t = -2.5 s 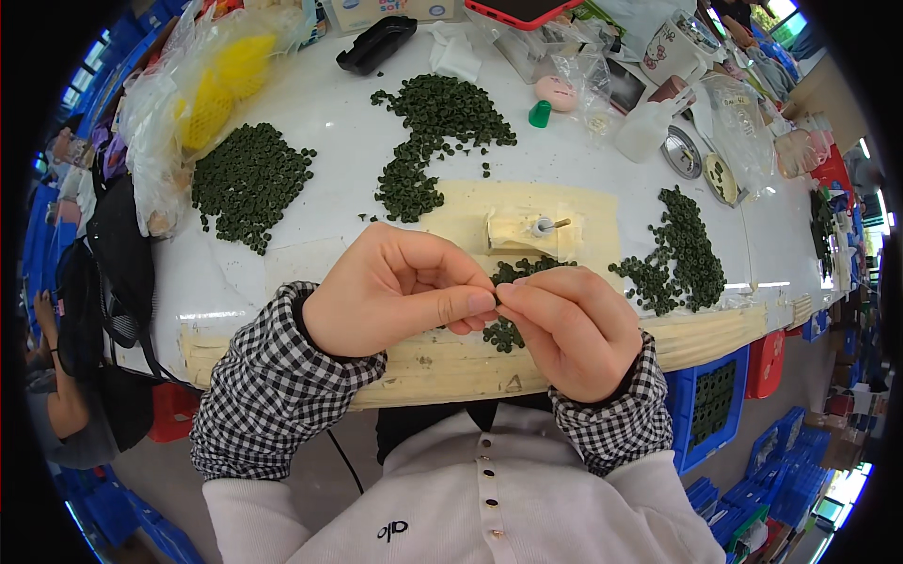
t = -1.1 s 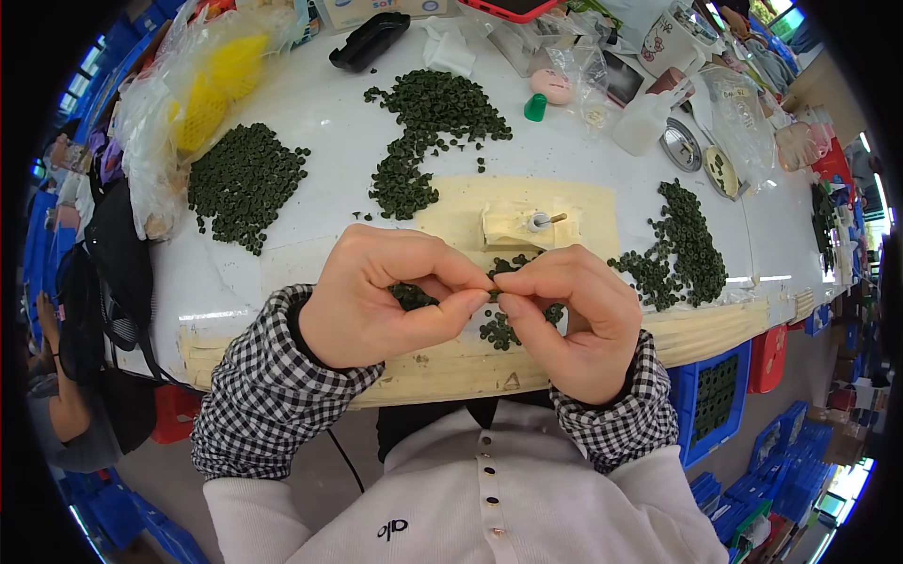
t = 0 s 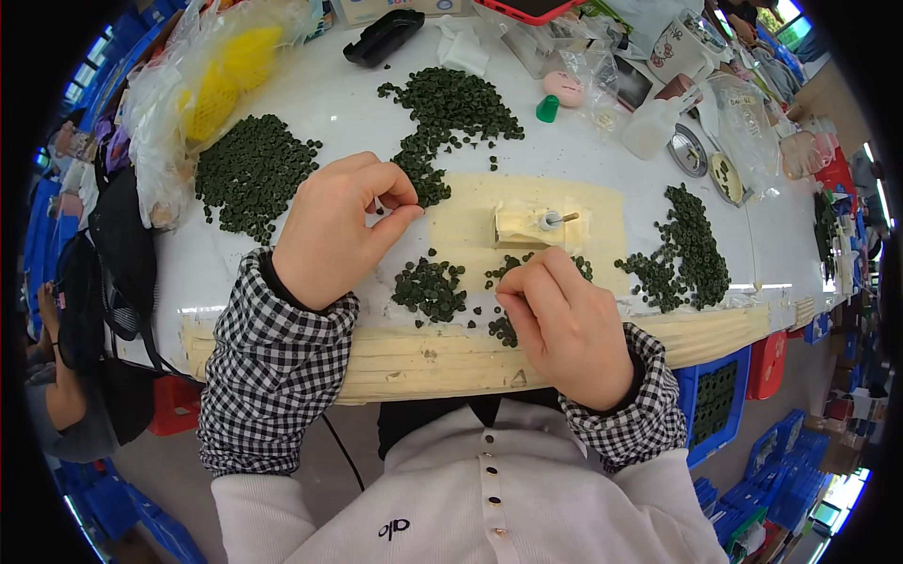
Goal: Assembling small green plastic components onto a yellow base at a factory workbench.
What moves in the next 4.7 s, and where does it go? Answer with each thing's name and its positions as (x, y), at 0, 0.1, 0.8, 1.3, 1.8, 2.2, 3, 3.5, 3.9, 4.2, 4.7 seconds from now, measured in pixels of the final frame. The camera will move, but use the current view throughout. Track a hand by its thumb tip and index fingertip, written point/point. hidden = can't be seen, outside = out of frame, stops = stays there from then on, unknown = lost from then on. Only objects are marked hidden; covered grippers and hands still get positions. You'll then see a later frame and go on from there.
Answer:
small dark green plastic piece: hidden hidden hidden (400, 224) (446, 238) (467, 259) (485, 284) (433, 220) (455, 224) (488, 285) (481, 272)
left hand: (410, 211)/(410, 201) (415, 221)/(413, 212) (408, 205)/(414, 197) (393, 233)/(390, 218) (434, 249)/(440, 234) (455, 274)/(464, 253) (470, 294)/(475, 277) (427, 236)/(432, 225) (434, 239)/(438, 224) (475, 286)/(486, 277) (469, 280)/(477, 260)
right hand: (507, 302)/(516, 293) (508, 303)/(518, 293) (510, 314)/(521, 304) (527, 323)/(522, 306) (535, 324)/(520, 294) (526, 307)/(531, 302) (503, 295)/(507, 276) (508, 288)/(513, 274) (511, 287)/(508, 269) (510, 294)/(506, 276) (516, 300)/(512, 273)

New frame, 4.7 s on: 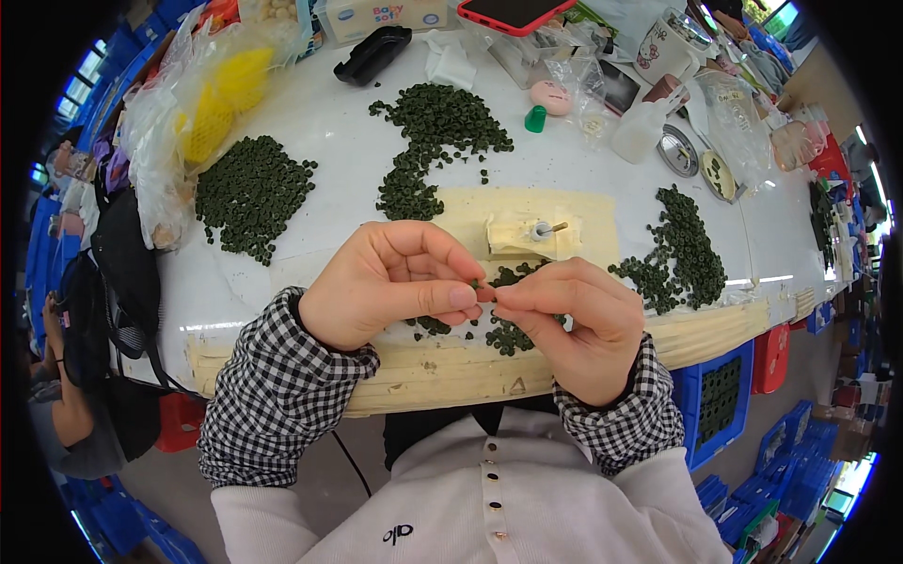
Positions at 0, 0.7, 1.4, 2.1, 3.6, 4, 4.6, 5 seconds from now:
small dark green plastic piece: (474, 285) (475, 285) (475, 286) (478, 292) (484, 285) (495, 290) stops

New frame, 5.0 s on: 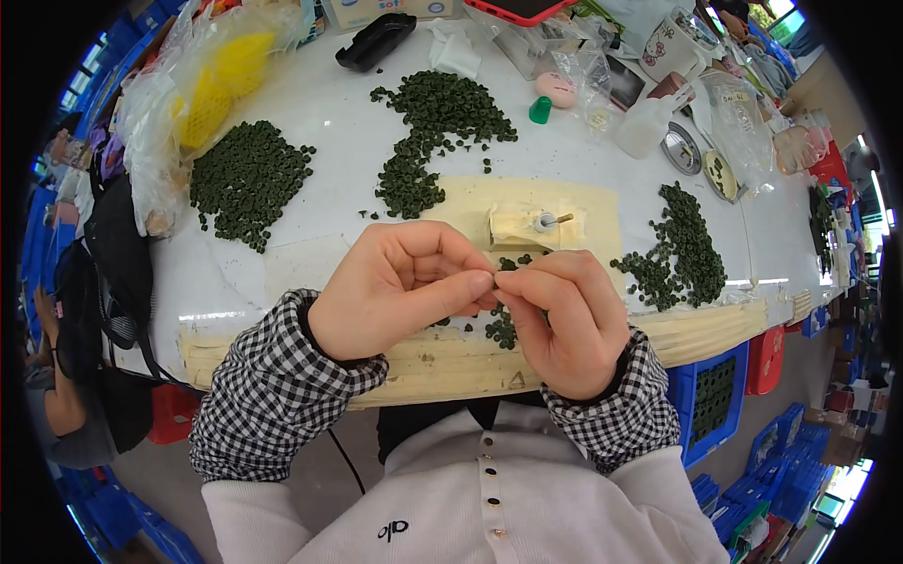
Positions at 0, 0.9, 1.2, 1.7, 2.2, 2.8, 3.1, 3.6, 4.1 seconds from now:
small dark green plastic piece: (495, 281) (494, 289) (448, 272) hidden hidden hidden hidden hidden hidden
left hand: (474, 283)/(486, 269) (472, 302)/(479, 294) (433, 278)/(436, 270) (414, 241)/(410, 235) (411, 224)/(412, 220) (411, 224)/(408, 219) (400, 214)/(403, 204) (391, 214)/(389, 202) (402, 235)/(394, 230)
right hand: (505, 288)/(511, 272) (511, 299)/(508, 284) (507, 309)/(512, 297) (498, 305)/(503, 299) (490, 304)/(501, 298) (622, 249)/(629, 249) (558, 295)/(564, 288) (510, 306)/(506, 290) (513, 320)/(507, 310)

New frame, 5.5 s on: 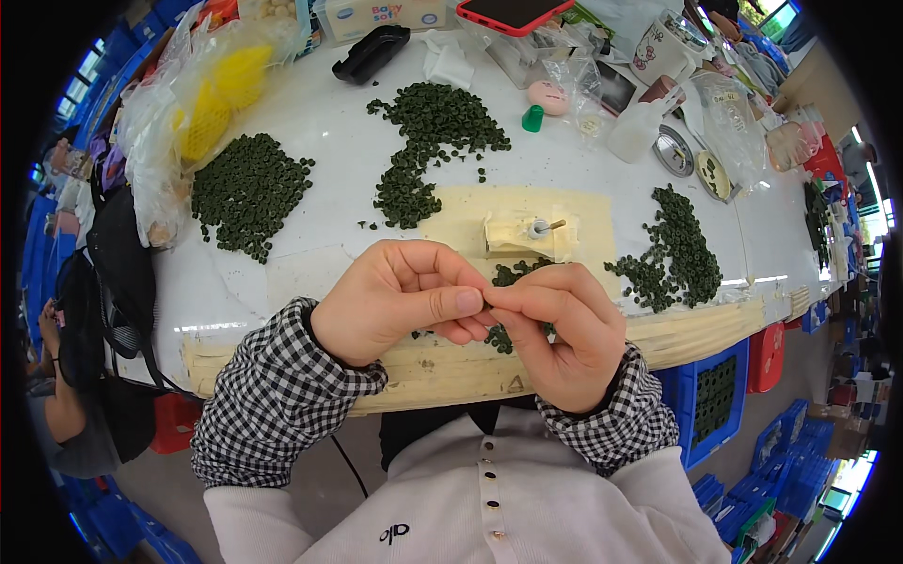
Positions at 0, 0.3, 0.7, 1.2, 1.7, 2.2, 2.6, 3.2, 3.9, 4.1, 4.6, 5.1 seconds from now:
small dark green plastic piece: (487, 302) (486, 302) (493, 304) (488, 298) (488, 297) (486, 302) (436, 273) hidden hidden hidden hidden hidden
left hand: (468, 292)/(480, 293) (468, 291)/(482, 297) (472, 296)/(484, 300) (471, 299)/(480, 302) (470, 307)/(477, 299) (464, 313)/(472, 302) (420, 277)/(420, 271) (397, 221)/(398, 205) (415, 227)/(411, 208) (410, 226)/(409, 210) (423, 225)/(418, 215) (418, 215)/(415, 202)
right hand: (496, 310)/(493, 285) (499, 312)/(491, 283) (498, 315)/(502, 293) (494, 306)/(501, 292) (499, 309)/(499, 291) (497, 312)/(494, 294) (503, 304)/(510, 295) (502, 312)/(499, 296) (500, 321)/(502, 311) (500, 327)/(496, 311) (512, 319)/(521, 311) (487, 327)/(496, 315)

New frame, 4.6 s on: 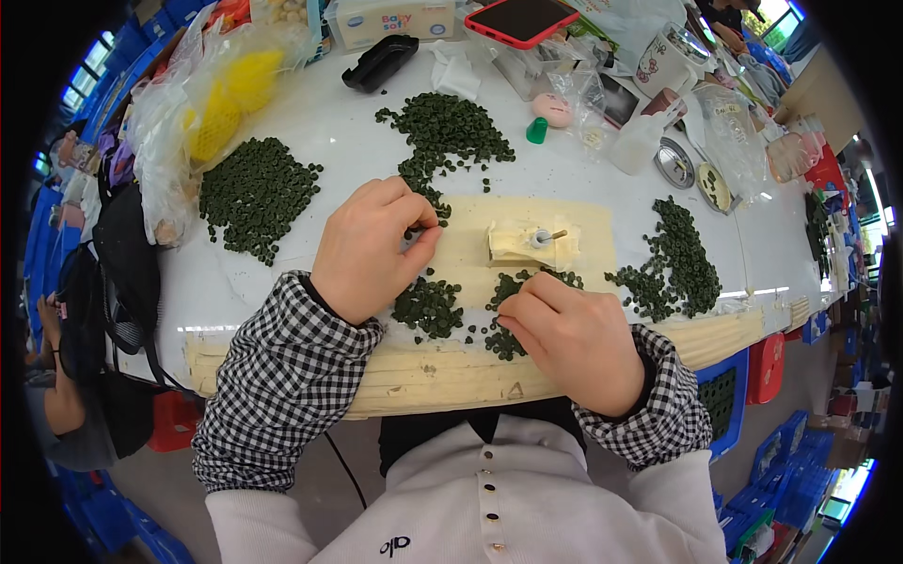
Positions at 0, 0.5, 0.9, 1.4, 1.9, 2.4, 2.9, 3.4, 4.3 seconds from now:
left hand: (427, 233)/(423, 223) (423, 222)/(421, 210) (455, 261)/(460, 268) (446, 245)/(457, 265) (455, 256)/(465, 279) (449, 256)/(458, 272) (459, 279)/(462, 281) (461, 291)/(472, 277) (461, 299)/(468, 281)
right hand: (513, 326)/(522, 319) (488, 334)/(497, 323) (505, 309)/(520, 298) (515, 301)/(502, 273) (502, 303)/(494, 279) (511, 298)/(503, 281) (507, 303)/(512, 291) (507, 296)/(515, 288) (500, 301)/(500, 286)

